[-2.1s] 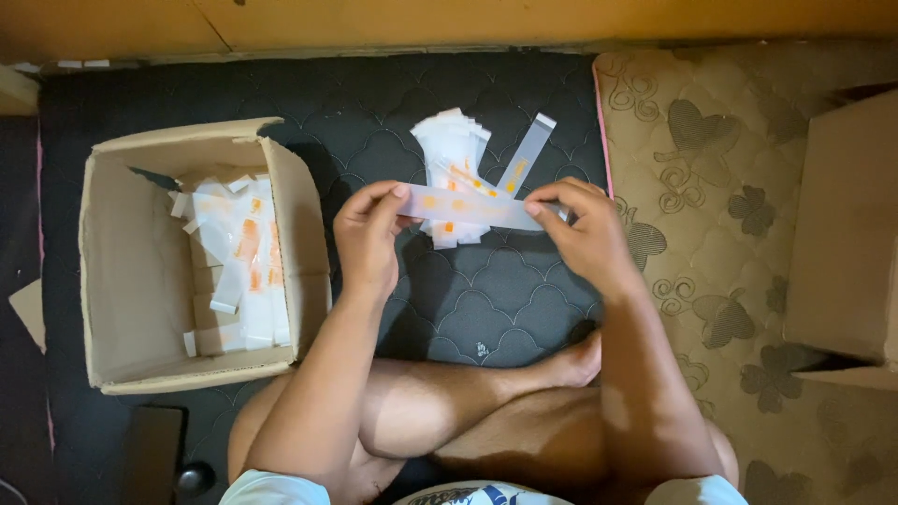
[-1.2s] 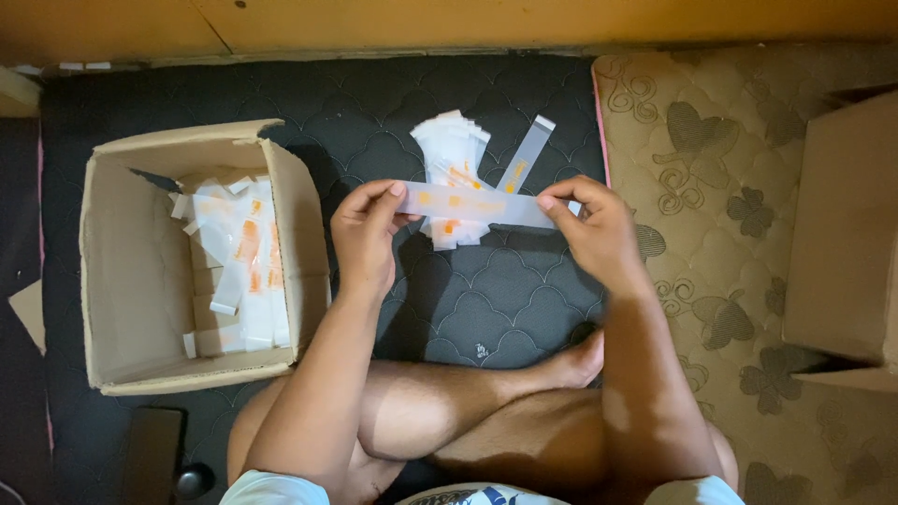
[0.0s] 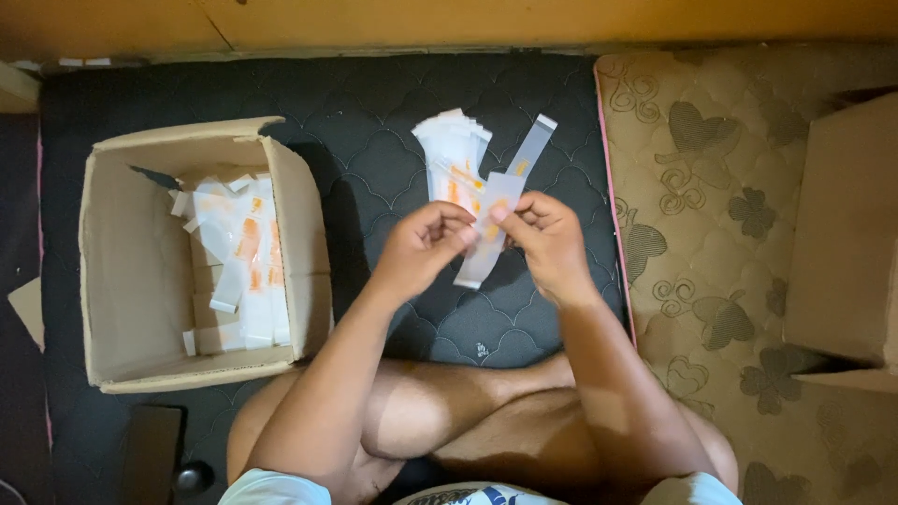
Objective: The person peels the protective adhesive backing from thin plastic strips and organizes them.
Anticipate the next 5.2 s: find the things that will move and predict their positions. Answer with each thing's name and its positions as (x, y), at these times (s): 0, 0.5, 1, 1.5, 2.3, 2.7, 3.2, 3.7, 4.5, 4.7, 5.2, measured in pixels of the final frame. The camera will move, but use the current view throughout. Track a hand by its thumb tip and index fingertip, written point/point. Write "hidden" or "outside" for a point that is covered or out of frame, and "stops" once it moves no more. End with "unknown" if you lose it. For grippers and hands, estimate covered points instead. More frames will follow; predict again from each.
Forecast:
translucent plastic strip with orange print: (490, 230) (502, 244) (542, 233) (545, 229) (473, 196) (473, 193) (474, 194) (474, 194) (479, 180) (476, 178) (470, 180)
left hand: (472, 235)/(471, 220) (489, 251)/(489, 244) (505, 293)/(505, 282) (490, 286)/(498, 276) (401, 182)/(388, 162) (400, 180)/(389, 167) (394, 178)/(390, 169) (390, 175)/(386, 168) (394, 182)/(392, 178) (401, 181)/(378, 158) (395, 181)/(392, 171)
right hand: (498, 213)/(501, 215) (505, 207)/(507, 199) (552, 176)/(556, 173) (567, 171)/(571, 172) (556, 194)/(564, 189) (555, 190)/(564, 187) (555, 192)/(560, 188) (554, 197)/(557, 190) (559, 185)/(562, 175) (555, 188)/(574, 146) (553, 181)/(560, 171)

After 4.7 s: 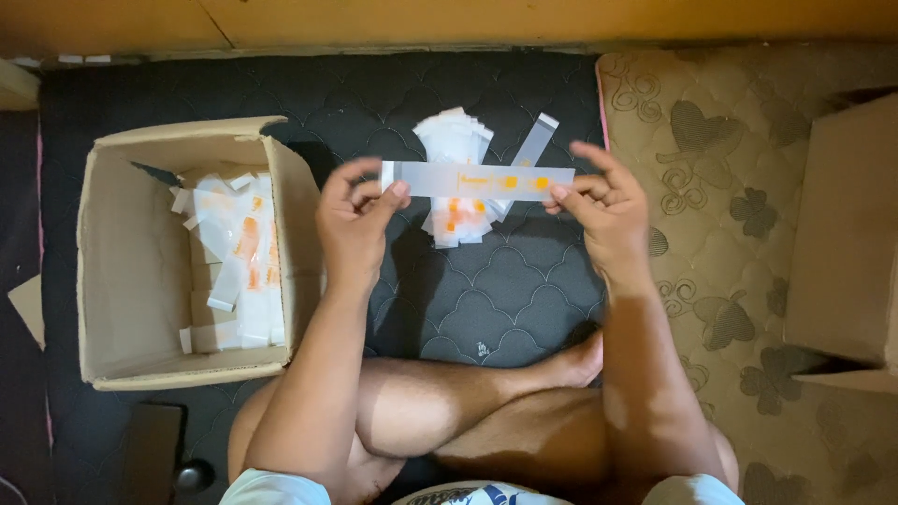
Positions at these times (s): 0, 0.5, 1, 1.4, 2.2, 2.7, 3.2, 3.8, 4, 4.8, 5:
translucent plastic strip with orange print: (478, 181) (472, 183) (464, 184) (473, 228) (484, 203) (521, 207) (513, 224) (510, 210) (496, 200) (449, 187) (448, 186)
clear plastic strip with orange dots: (475, 176) (475, 176) (475, 176) (475, 176) (475, 176) (475, 176) (475, 176) (475, 176) (475, 176) (483, 198) (489, 197)
left hand: (403, 184)/(380, 161) (398, 183)/(395, 174) (388, 181)/(389, 171) (464, 227)/(470, 214) (441, 212)/(437, 177) (486, 297)/(493, 255) (491, 311)/(494, 273) (483, 267)/(491, 233) (471, 249)/(476, 211) (443, 220)/(437, 199) (443, 220)/(435, 199)
right hand: (557, 190)/(576, 149) (555, 183)/(562, 174) (569, 175)/(558, 176) (472, 236)/(474, 221) (488, 221)/(488, 210) (538, 187)/(530, 176) (532, 188)/(523, 182) (527, 184)/(518, 176) (533, 182)/(521, 161) (495, 233)/(496, 207) (498, 231)/(506, 200)

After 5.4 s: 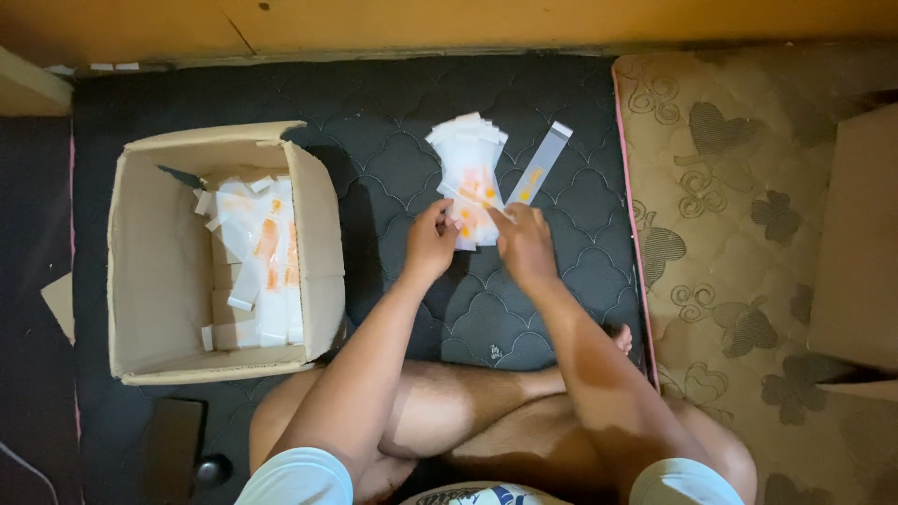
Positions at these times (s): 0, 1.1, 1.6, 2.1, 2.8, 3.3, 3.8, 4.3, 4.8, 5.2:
translucent plastic strip with orange print: (255, 261) (255, 261) (240, 248) (252, 241) (400, 205) (470, 191) (479, 187) (485, 181) (501, 212) (465, 196)
left hand: (458, 227)/(451, 205) (154, 294)/(160, 294) (243, 285)/(227, 280) (211, 267)/(214, 259) (332, 230)/(319, 207) (412, 191)/(416, 187) (416, 186)/(418, 179) (426, 186)/(429, 177) (454, 204)/(456, 193) (403, 182)/(402, 175)
right hand: (504, 231)/(487, 211) (371, 246)/(361, 229) (209, 210)/(227, 209) (234, 237)/(231, 236) (422, 216)/(416, 208) (543, 196)/(540, 190) (553, 177)/(549, 170) (545, 165)/(565, 132) (485, 210)/(485, 201) (522, 199)/(518, 189)

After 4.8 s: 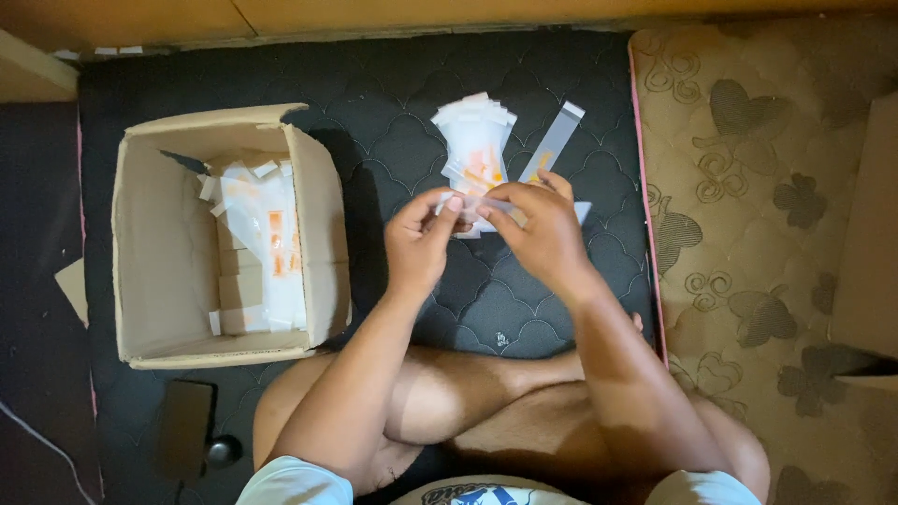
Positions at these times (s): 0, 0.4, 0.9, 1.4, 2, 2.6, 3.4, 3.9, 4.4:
translucent plastic strip with orange print: (505, 210) (468, 194) (469, 190) (465, 192) (467, 230) (523, 216) (514, 225) (514, 223) (527, 204)
left hand: (455, 205)/(456, 194) (400, 182)/(400, 174) (395, 180)/(394, 171) (396, 177)/(394, 167) (459, 210)/(454, 193) (490, 282)/(497, 264) (491, 305)/(487, 275) (490, 304)/(486, 274) (481, 282)/(488, 253)
right hand: (486, 212)/(487, 202) (526, 202)/(522, 191) (546, 186)/(544, 178) (541, 195)/(539, 184) (471, 240)/(466, 223) (535, 177)/(534, 182) (524, 181)/(521, 187) (525, 181)/(521, 188) (545, 170)/(544, 174)

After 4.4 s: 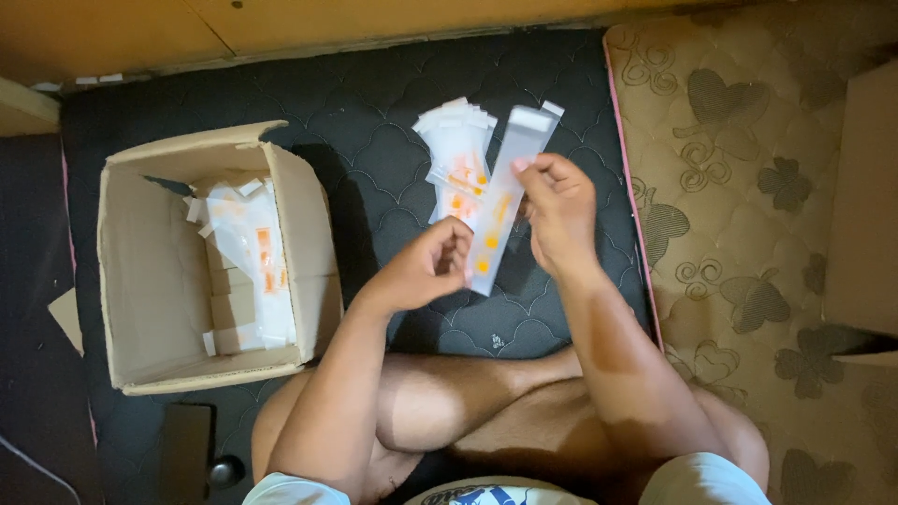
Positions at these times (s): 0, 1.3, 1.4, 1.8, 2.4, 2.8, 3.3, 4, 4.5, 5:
translucent plastic strip with orange print: (505, 201) (469, 200) (469, 200) (468, 201) (467, 210) (478, 215) (467, 207) (461, 194) (467, 188) (462, 184)
left hand: (465, 281)/(470, 252) (392, 192)/(387, 180) (387, 191)/(385, 182) (387, 190)/(384, 184) (431, 210)/(429, 201) (407, 199)/(403, 192) (381, 192)/(378, 187) (386, 194)/(389, 189) (394, 195)/(382, 174) (381, 194)/(377, 185)
right hand: (520, 165)/(519, 170) (519, 189)/(522, 176) (519, 188)/(522, 175) (520, 186)/(522, 175) (465, 206)/(461, 187) (485, 206)/(480, 202) (511, 199)/(507, 191) (519, 199)/(513, 199) (510, 209)/(501, 161) (506, 198)/(500, 166)

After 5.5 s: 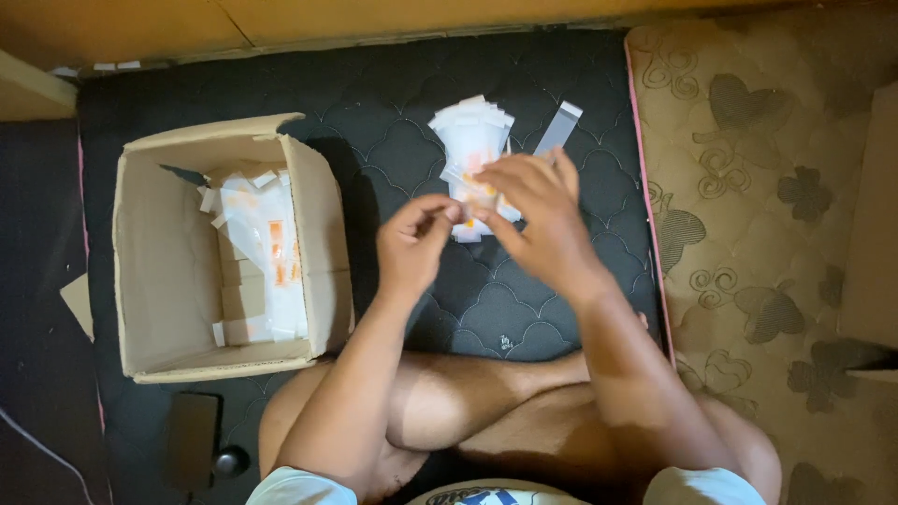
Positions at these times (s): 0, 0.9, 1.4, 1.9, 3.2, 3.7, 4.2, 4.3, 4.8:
translucent plastic strip with orange print: (484, 201) (477, 196) (474, 193) (473, 196) (492, 221) stops
left hand: (456, 213)/(457, 206) (393, 185)/(399, 183) (387, 183)/(391, 179) (388, 181)/(392, 177) (483, 266)/(473, 268) stops
right hand: (473, 213)/(475, 183) (527, 190)/(520, 185) (537, 185)/(536, 185) (532, 194)/(529, 194) (502, 183)/(503, 181) stops

